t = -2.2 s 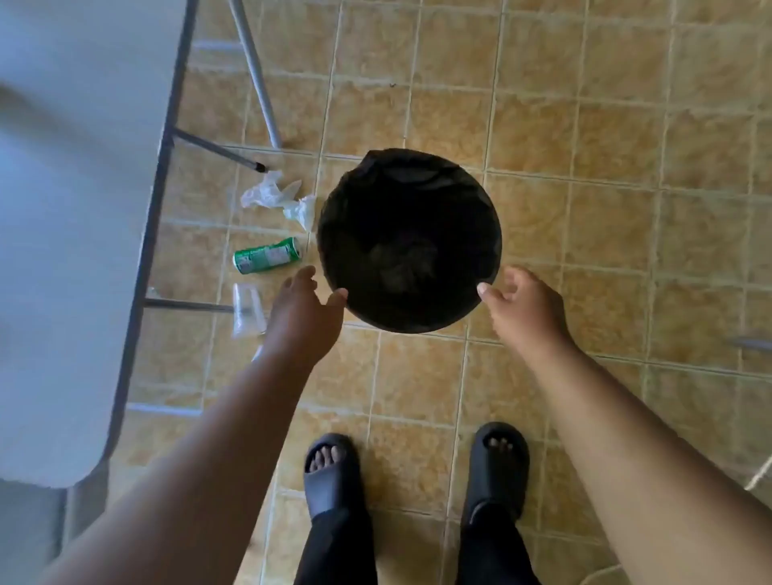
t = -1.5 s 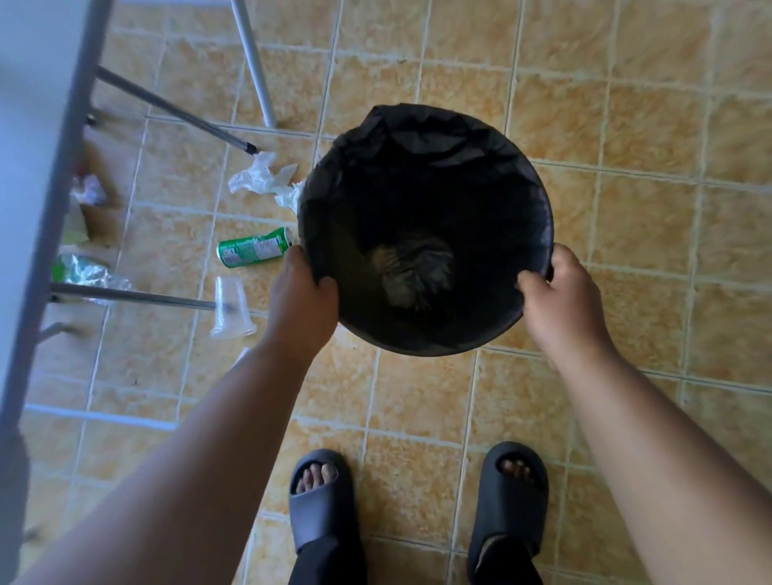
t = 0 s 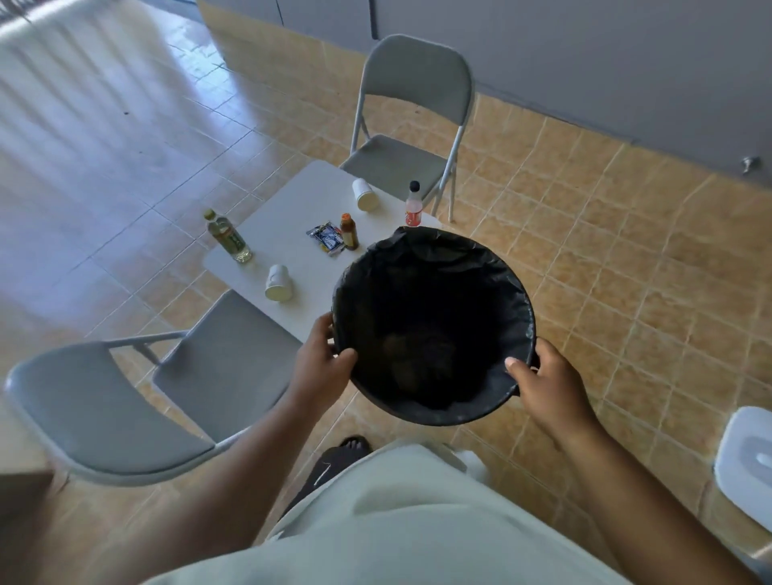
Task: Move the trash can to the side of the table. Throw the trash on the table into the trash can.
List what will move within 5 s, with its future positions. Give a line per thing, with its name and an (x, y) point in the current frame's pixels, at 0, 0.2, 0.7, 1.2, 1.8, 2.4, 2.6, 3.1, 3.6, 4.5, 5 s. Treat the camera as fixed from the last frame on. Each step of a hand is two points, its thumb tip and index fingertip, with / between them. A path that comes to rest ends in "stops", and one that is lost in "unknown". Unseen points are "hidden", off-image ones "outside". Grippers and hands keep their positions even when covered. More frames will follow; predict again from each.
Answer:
trash can with black liner: (433, 326) (416, 317) (376, 259) (332, 240) (333, 248) (325, 242) stops
small brown bottle with orange cap: (349, 232) (349, 232) (349, 232) (349, 232) (349, 232) (349, 232) (349, 232) (351, 226) (338, 209) (342, 263) (314, 262)
left hand: (353, 355)/(347, 316) (344, 358)/(329, 322) (323, 304)/(306, 270) (300, 286)/(274, 269) (333, 300)/(300, 298) (325, 289)/(292, 291) (324, 284)/(281, 291) (325, 271)/(284, 276) (321, 271)/(281, 276) (323, 273)/(283, 279) (308, 270)/(272, 273)
right hand: (510, 357)/(507, 349) (492, 336)/(489, 332) (440, 262)/(439, 258) (393, 225)/(385, 226) (374, 215)/(364, 216) (365, 210)/(358, 212) (359, 205)/(358, 210) (346, 210)/(342, 212) (342, 191)/(336, 188) (344, 250)/(337, 254) (290, 231)/(285, 232)

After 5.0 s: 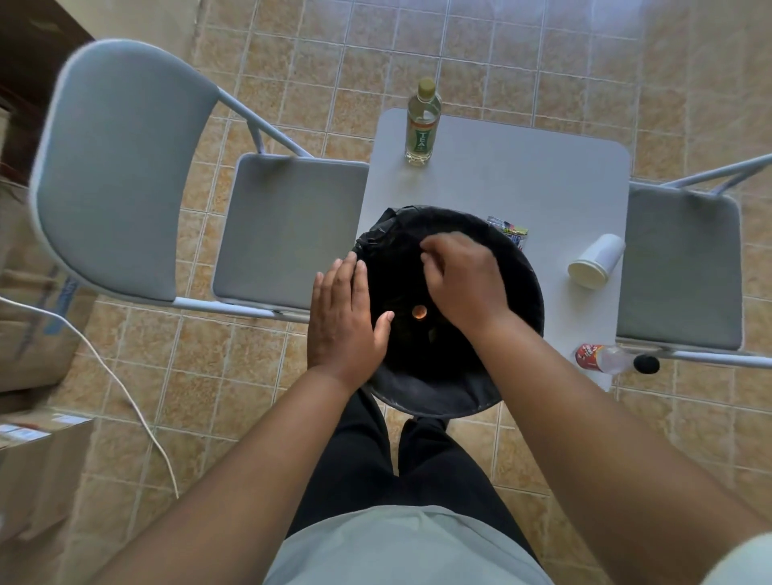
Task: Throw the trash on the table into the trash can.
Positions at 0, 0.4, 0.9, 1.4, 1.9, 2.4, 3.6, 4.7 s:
green tea bottle with yellow cap: (422, 123) (422, 123) (417, 134) (453, 127) (453, 287) (414, 309) (418, 299) (418, 299)
left hand: (386, 312)/(355, 265) (382, 303)/(355, 252) (384, 305)/(357, 254) (385, 306)/(358, 257) (384, 297)/(357, 253) (384, 299)/(356, 252) (400, 270)/(379, 220) (403, 268)/(379, 220)
right hand: (429, 253)/(426, 244) (420, 128)/(421, 104) (439, 119)/(430, 95) (473, 109)/(482, 85) (488, 264)/(498, 243) (420, 296)/(417, 274) (411, 210)/(400, 191) (417, 232)/(405, 214)

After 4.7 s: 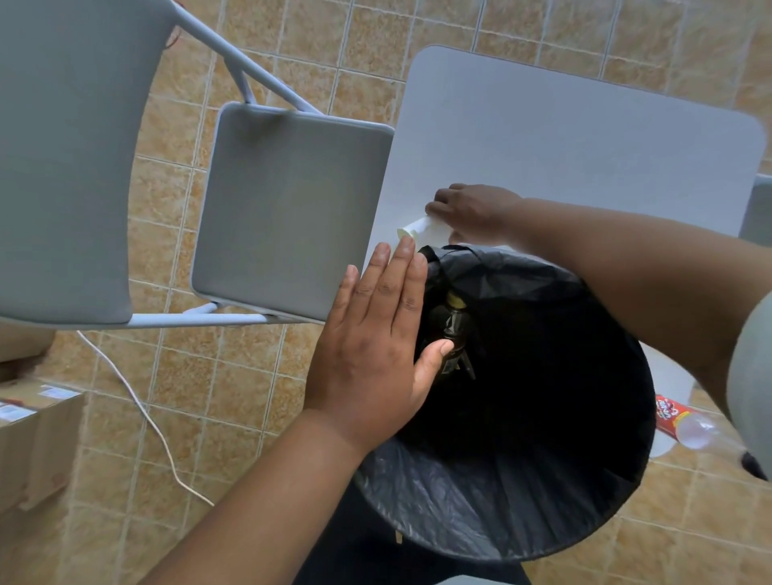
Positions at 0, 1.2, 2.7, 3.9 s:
trash can with black liner: (507, 402) (503, 411) (489, 404) (482, 402)
white paper cup: (426, 232) (490, 373) (472, 403) (472, 403)
colorful gum and snack packets: (575, 253) (575, 253) (556, 250) (590, 342)
left hand: (440, 334)/(408, 257) (408, 401)/(385, 325) (511, 320)/(485, 238) (409, 410)/(384, 329)
right hand: (451, 236)/(437, 210) (487, 449)/(529, 415) (552, 278)/(587, 270) (648, 446)/(700, 402)

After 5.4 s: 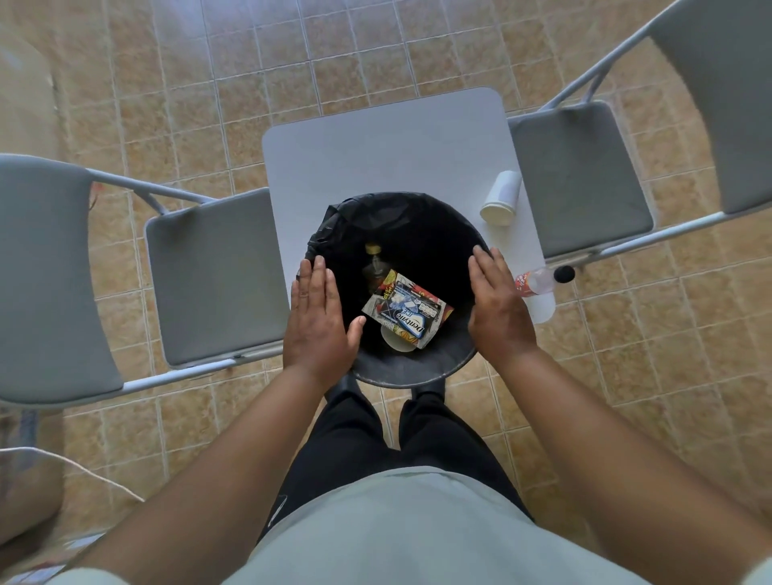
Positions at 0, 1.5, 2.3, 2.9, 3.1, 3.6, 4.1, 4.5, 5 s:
trash can with black liner: (398, 289) (415, 274) (419, 283) (412, 305) (414, 306) (418, 291) (418, 275) (428, 270) (460, 308)
green tea bottle with yellow cap: (376, 270) (376, 270) (376, 270) (376, 270) (376, 270) (376, 270) (376, 270) (406, 275) (425, 316)
white paper cup: (399, 339) (399, 339) (399, 339) (399, 339) (399, 339) (399, 339) (399, 339) (428, 321) (421, 363)
colorful gum and snack packets: (408, 309) (408, 309) (408, 309) (408, 309) (408, 309) (408, 309) (408, 309) (434, 291) (441, 343)
clear bottle with red label and black cap: (540, 281) (527, 214) (441, 251) (441, 251) (441, 251) (441, 251) (441, 251) (435, 255) (462, 309)
stacked white paper cups: (502, 198) (502, 198) (502, 198) (495, 189) (500, 187) (530, 143) (454, 274) (458, 280) (467, 342)
left hand: (360, 315)/(323, 271) (393, 298)/(355, 255) (394, 297)/(358, 255) (391, 298)/(356, 256) (393, 297)/(357, 255) (393, 299)/(358, 256) (393, 300)/(358, 256) (364, 294)/(346, 248) (355, 322)/(376, 267)
right hand: (495, 305)/(477, 258) (585, 197)/(591, 172) (466, 233)/(465, 213) (497, 201)/(490, 186) (497, 200)/(493, 195) (576, 122)/(572, 107) (490, 244)/(490, 233) (511, 282)/(515, 230) (525, 398)/(555, 352)

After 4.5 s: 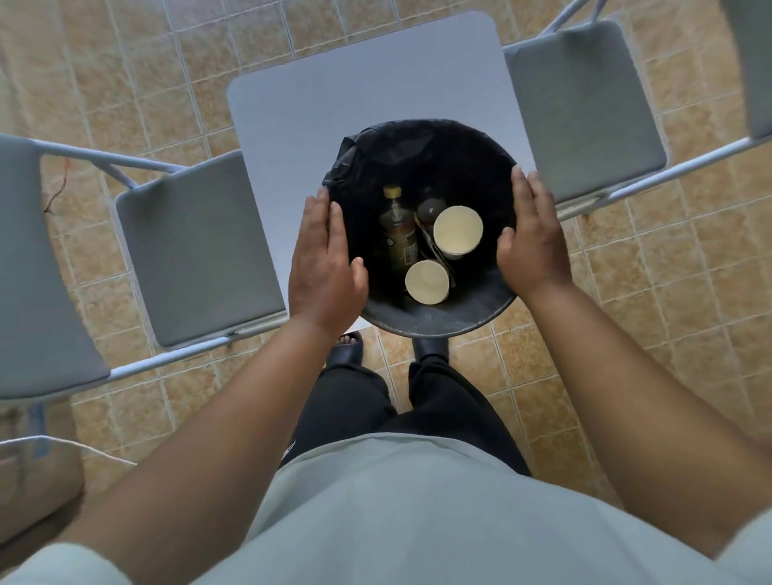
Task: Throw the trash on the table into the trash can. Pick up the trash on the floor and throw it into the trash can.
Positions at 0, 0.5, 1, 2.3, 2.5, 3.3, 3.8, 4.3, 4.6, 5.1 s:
trash can with black liner: (425, 227) (461, 264) (449, 417) (526, 351) (520, 350) (530, 351) stops
green tea bottle with yellow cap: (399, 230) (424, 271) (448, 438) (485, 361) stops
white paper cup: (427, 281) (423, 327) (426, 479) (471, 383) stops
colorful gum and snack packets: (432, 247) (445, 298) (452, 457) (484, 383) (483, 385) hidden hidden hidden hidden hidden
clear bottle with red label and black cap: (431, 206) (464, 264) (477, 436) (506, 360) (505, 358) (505, 358) hidden hidden hidden hidden
stacked white paper cups: (457, 232) (470, 300) (481, 476) (501, 380) stops
green Sprite can: hidden hidden (402, 276) (402, 276) (402, 276) (402, 276) (402, 276) (397, 278) (401, 279) (476, 308)
clear plastic cup: hidden hidden (361, 294) (361, 294) (361, 294) (361, 294) (361, 294) (361, 292) (366, 290) (430, 291)
left hand: (354, 256)/(329, 205) (347, 287)/(364, 224) (388, 449)/(422, 407) (473, 344)/(498, 330) (478, 356)/(499, 332) (461, 324)/(470, 300) (387, 285)/(374, 274) (373, 293)/(367, 279) (380, 289)/(372, 276) (439, 297)/(432, 278)
right hand: (517, 229)/(520, 168) (537, 355)/(569, 302) (527, 553)/(562, 519) (524, 412)/(548, 405) (514, 404)/(545, 405) (493, 378)/(516, 371) (402, 306)/(411, 298) (405, 305)/(408, 289) (402, 301)/(411, 295) (463, 338)/(480, 329)

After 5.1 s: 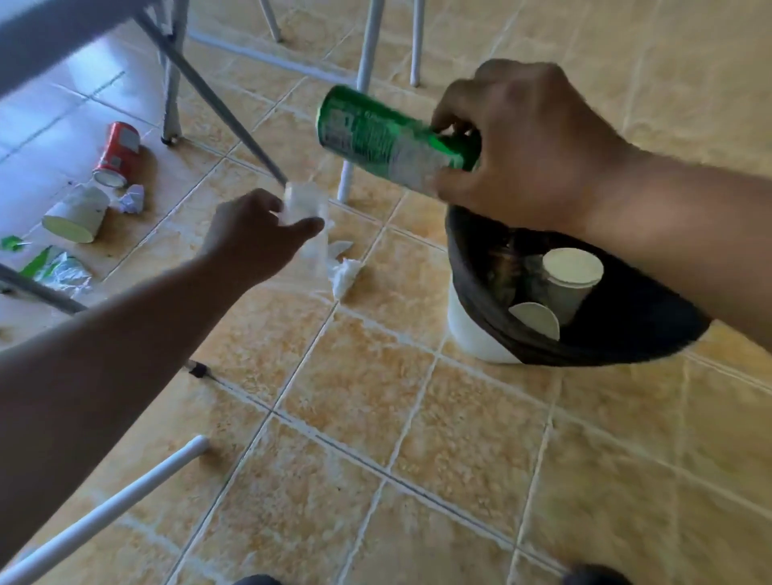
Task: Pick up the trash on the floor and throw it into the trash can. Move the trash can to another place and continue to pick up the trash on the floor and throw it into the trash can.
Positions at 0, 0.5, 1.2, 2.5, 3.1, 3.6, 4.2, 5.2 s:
trash can with black liner: (567, 283) (567, 283) (567, 283) (567, 283) (567, 283) (567, 283) (567, 283) (556, 257)
green tea bottle with yellow cap: (503, 273) (503, 273) (503, 273) (503, 273) (503, 273) (503, 273) (503, 273) (519, 227)
green Sprite can: (396, 145) (598, 226) (545, 286) (545, 286) (545, 286) (545, 286) (545, 286) (535, 297)
clear plastic cup: (302, 235) (530, 207) (498, 254) (498, 254) (498, 254) (498, 254) hidden (495, 242)
larger crumpled white tissue: (337, 250) hidden hidden (313, 272) (321, 239) (439, 151) (522, 276) (486, 283)
smaller crumpled white tissue: (345, 277) (345, 277) (345, 277) (352, 311) (341, 266) (538, 194) (609, 298) (592, 303)
left hand: (322, 218)/(283, 212) (580, 167)/(513, 164) (436, 175)/(412, 159) (305, 288)/(296, 280) (296, 241)/(304, 235) (423, 156)/(423, 141) (556, 256)/(527, 227) (448, 188)/(460, 158)
right hand: (430, 163)/(441, 122) (635, 256)/(656, 231) (528, 215)/(541, 183) (363, 314)/(363, 307) (344, 259)/(340, 245) (544, 187)/(535, 172) (635, 265)/(623, 241) (689, 239)/(668, 196)

